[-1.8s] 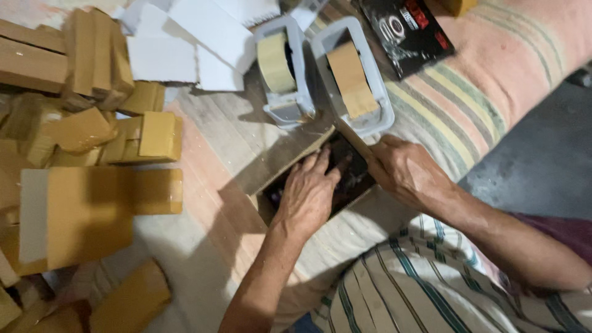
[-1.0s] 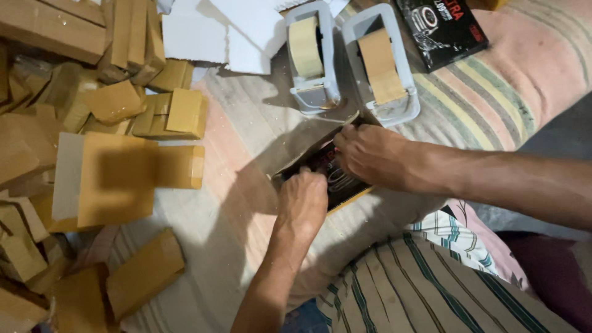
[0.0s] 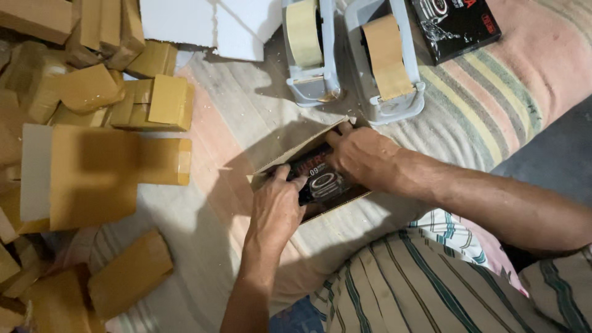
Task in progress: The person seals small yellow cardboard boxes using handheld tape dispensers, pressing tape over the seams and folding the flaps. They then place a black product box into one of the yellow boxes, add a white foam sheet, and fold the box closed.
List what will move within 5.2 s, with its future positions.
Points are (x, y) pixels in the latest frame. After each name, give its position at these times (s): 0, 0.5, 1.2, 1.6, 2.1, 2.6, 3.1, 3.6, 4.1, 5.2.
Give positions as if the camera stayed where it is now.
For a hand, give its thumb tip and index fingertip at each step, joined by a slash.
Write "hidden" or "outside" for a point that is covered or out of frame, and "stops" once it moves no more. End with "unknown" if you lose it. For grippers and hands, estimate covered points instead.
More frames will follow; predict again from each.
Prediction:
small yellow cardboard box: (313, 174) (316, 170) (322, 168) (323, 167) (322, 173) (315, 172) (323, 170) stops
black ULTRA product box: (316, 179) (318, 177) (323, 170) (324, 169) (323, 173) (318, 176) (326, 168) (328, 169) (320, 163) hidden
left hand: (304, 206)/(303, 177) (311, 196)/(288, 146) (308, 215)/(258, 191) (307, 218)/(259, 191) (315, 219)/(258, 194) (320, 221)/(264, 192) (302, 223)/(276, 177) (310, 220)/(278, 182) (292, 208)/(276, 177) (293, 201)/(274, 178)
right hand: (352, 168)/(344, 163) (332, 171)/(313, 131) (368, 199)/(377, 135) (374, 179)/(379, 128) (384, 169)/(367, 135) (347, 189)/(308, 126) (404, 154)/(395, 119) (390, 197)/(379, 146) (369, 169)/(367, 155) (370, 168)/(358, 133)

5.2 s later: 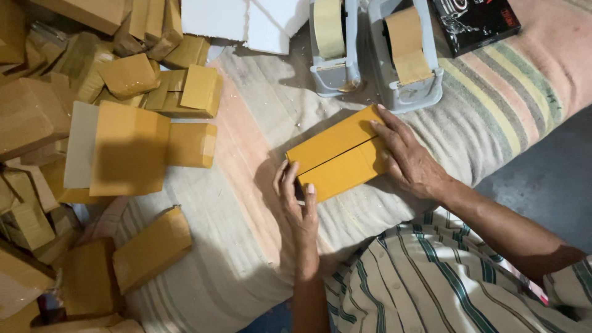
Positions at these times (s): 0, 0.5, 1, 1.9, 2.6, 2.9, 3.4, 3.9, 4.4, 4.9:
small yellow cardboard box: (339, 155) (338, 154) (344, 156) (339, 160) (346, 156) (346, 161) (341, 159) (344, 156) (342, 156) (334, 143)
left hand: (310, 184)/(293, 163) (307, 189)/(297, 162) (289, 200)/(289, 170) (299, 142)/(286, 144) (308, 137)/(306, 132) (300, 145)/(295, 148) (336, 189)/(308, 154) (346, 199)/(301, 149) (343, 202)/(310, 151) (327, 178)/(296, 148)
right hand: (386, 157)/(376, 121) (343, 177)/(346, 128) (310, 176)/(307, 136) (357, 144)/(352, 113) (315, 148)/(318, 135) (342, 126)/(352, 117) (352, 183)/(352, 123) (369, 185)/(358, 113) (381, 184)/(364, 116) (358, 149)/(348, 119)

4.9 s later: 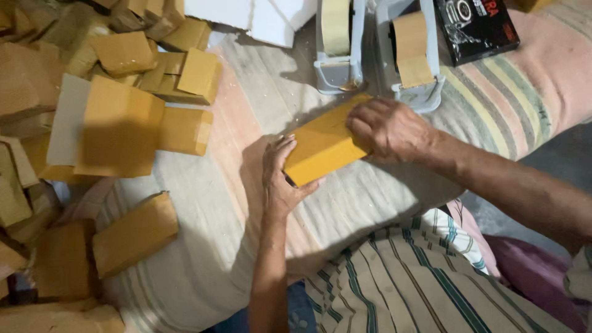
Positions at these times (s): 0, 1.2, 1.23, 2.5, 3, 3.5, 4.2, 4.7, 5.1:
small yellow cardboard box: (331, 141) (324, 156) (324, 156) (327, 154) (332, 159) (349, 161) (352, 157) (349, 156) (354, 155)
left hand: (321, 175)/(293, 142) (286, 147)/(291, 147) (288, 147)/(289, 147) (291, 161)/(276, 145) (290, 153)/(265, 133) (320, 149)/(313, 136) (301, 135)/(311, 130) (297, 136)/(314, 132) (335, 131)/(327, 124)
right hand: (354, 149)/(347, 118) (338, 133)/(338, 99) (339, 136)/(340, 101) (353, 140)/(378, 98) (368, 156)/(377, 131) (374, 192)/(386, 166) (320, 168)/(320, 122) (343, 194)/(341, 142) (376, 244)/(367, 182)

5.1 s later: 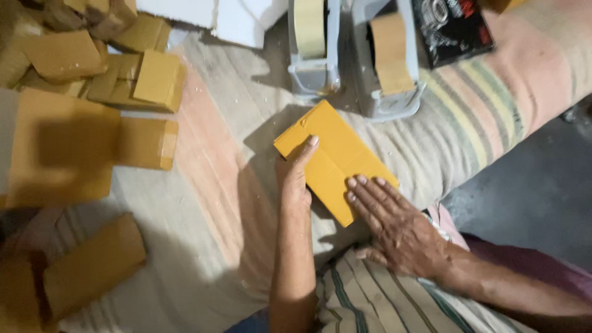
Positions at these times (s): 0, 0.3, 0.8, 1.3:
small yellow cardboard box: (335, 163) (335, 164) (378, 176) (391, 171)
left hand: (313, 138)/(305, 129) (319, 140)/(314, 131) (368, 145)/(364, 131) (383, 134)/(378, 120)
right hand: (362, 256)/(350, 192) (356, 214)/(359, 165) (384, 147)/(390, 118) (401, 132)/(414, 104)

